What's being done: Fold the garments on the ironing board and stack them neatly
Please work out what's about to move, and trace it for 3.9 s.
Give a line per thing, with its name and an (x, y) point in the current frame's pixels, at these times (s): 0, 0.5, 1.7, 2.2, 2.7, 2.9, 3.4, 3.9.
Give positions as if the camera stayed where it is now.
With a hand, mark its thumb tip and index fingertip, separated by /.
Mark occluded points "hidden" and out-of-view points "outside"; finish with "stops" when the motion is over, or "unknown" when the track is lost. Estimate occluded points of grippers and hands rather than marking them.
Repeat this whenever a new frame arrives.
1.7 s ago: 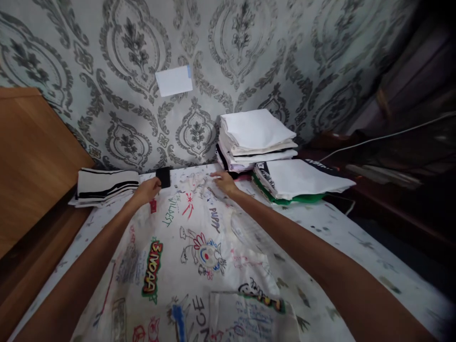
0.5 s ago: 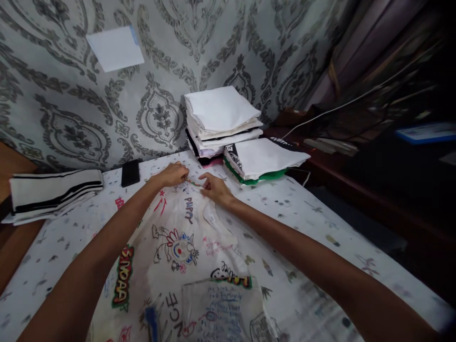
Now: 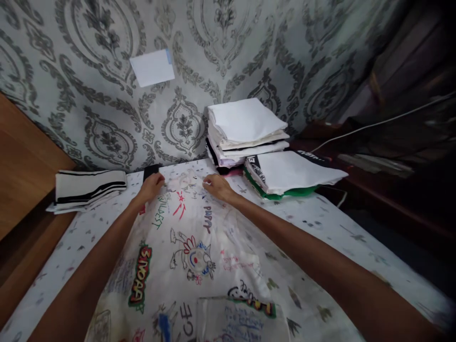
white T-shirt with colorful doodle print: (178, 256) (180, 258) (172, 267) (170, 276) (171, 278) (171, 272) (169, 277) (168, 297)
left hand: (163, 181)/(166, 181) (163, 197)/(160, 197) (147, 257)/(143, 233) (107, 275)/(105, 253) (174, 309)/(181, 266) (214, 265)/(211, 236) (240, 274)/(233, 238) outside
right hand: (205, 184)/(204, 182) (188, 172)/(187, 171) (187, 230)/(186, 213) (249, 246)/(243, 227) (245, 259)/(248, 256) (250, 259)/(250, 259) (257, 261)/(252, 247) (235, 294)/(221, 282)

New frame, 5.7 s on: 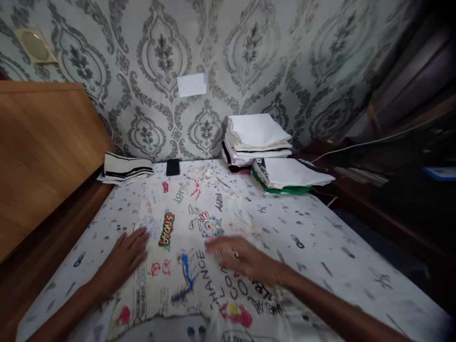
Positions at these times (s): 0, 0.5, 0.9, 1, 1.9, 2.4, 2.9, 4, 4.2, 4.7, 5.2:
white T-shirt with colorful doodle print: (191, 236) (194, 236) (194, 236) (193, 232) (198, 258) (191, 257) (191, 256) (200, 252) (198, 251) (201, 256) (194, 255)
left hand: (143, 252)/(150, 235) (159, 185)/(162, 181) (155, 182)/(156, 183) (154, 181)/(154, 183) (144, 222)/(148, 221) (147, 220)/(146, 219) (136, 229)/(141, 227) (209, 243)/(211, 239) (206, 238)/(208, 241) (213, 227)/(214, 214) (210, 235)/(207, 215)
right hand: (215, 255)/(204, 251) (204, 164)/(208, 165) (206, 156)/(207, 157) (210, 157)/(212, 157) (245, 238)/(236, 234) (224, 197)/(222, 192) (225, 197)/(224, 190) (229, 210)/(226, 203) (229, 217)/(225, 206) (219, 228)/(215, 209) (219, 219)/(217, 203)

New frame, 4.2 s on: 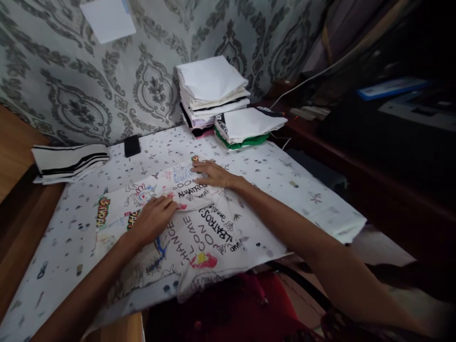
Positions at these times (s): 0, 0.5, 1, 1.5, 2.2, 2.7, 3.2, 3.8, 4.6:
white T-shirt with colorful doodle print: (167, 223) (170, 226) (166, 227) (166, 222) (164, 226) (155, 234) (156, 210) (158, 205) (157, 205)
left hand: (172, 210)/(176, 211) (175, 198)/(176, 185) (178, 206)/(173, 187) (175, 207)/(171, 189) (108, 296)/(120, 266) (89, 296)/(103, 279) unknown
right hand: (194, 183)/(189, 174) (185, 197)/(179, 180) (183, 188)/(181, 173) (199, 176)/(197, 163) (234, 286)/(233, 275) (237, 281)/(232, 277) (204, 161)/(202, 166) (221, 200)/(224, 204) (219, 202)/(224, 205)

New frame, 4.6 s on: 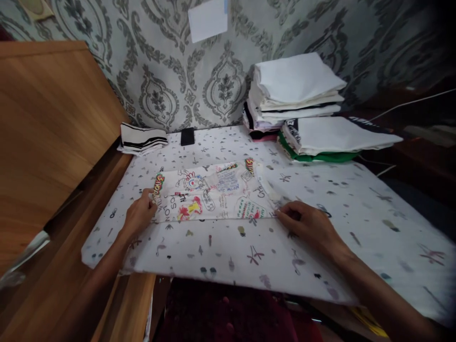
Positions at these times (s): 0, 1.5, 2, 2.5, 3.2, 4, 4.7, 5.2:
left hand: (154, 203)/(154, 192) (211, 179)/(211, 171) (240, 185)/(242, 173) (240, 191)/(244, 180) (238, 192)/(239, 183) (282, 204)/(277, 207) (278, 198)/(277, 200) (232, 173)/(238, 171)
right hand: (277, 211)/(281, 217) (282, 211)/(284, 217) (285, 212)/(285, 217) (246, 198)/(238, 187) (289, 214)/(283, 214) (292, 215)/(287, 212) (290, 211)/(288, 213) (294, 215)/(293, 217)

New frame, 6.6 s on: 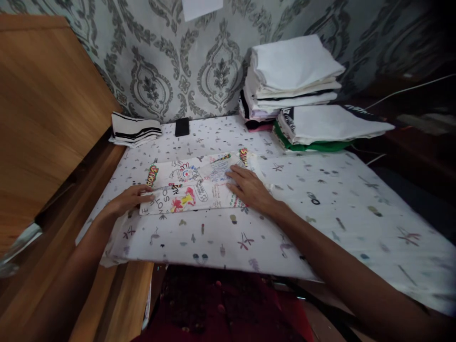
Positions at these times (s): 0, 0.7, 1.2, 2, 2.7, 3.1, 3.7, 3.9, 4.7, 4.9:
right hand: (228, 184)/(224, 175) (229, 184)/(226, 175) (229, 184)/(226, 174) (231, 185)/(227, 176) (247, 148)/(248, 151) (247, 149)/(247, 151) (176, 178)/(174, 181) (175, 171)/(174, 174) (237, 150)/(234, 154) (251, 146)/(251, 151)

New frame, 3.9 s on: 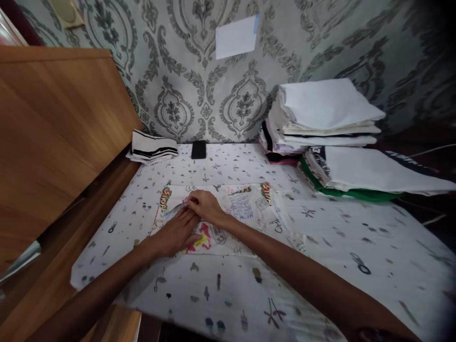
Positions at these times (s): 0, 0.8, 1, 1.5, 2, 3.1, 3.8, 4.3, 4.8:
left hand: (203, 236)/(205, 220) (172, 212)/(176, 201) (161, 187)/(165, 193) (168, 185)/(166, 183) (171, 186)/(171, 180) (160, 212)/(162, 213) (159, 200)/(161, 203) (156, 219)/(153, 222) (153, 226)/(154, 219)
right hand: (190, 201)/(187, 204) (260, 186)/(256, 189) (274, 182)/(274, 187) (268, 182)/(267, 185) (264, 181)/(264, 175) (238, 194)/(241, 185) (176, 228)/(175, 220) (175, 230)/(171, 219) (172, 231)/(168, 220)

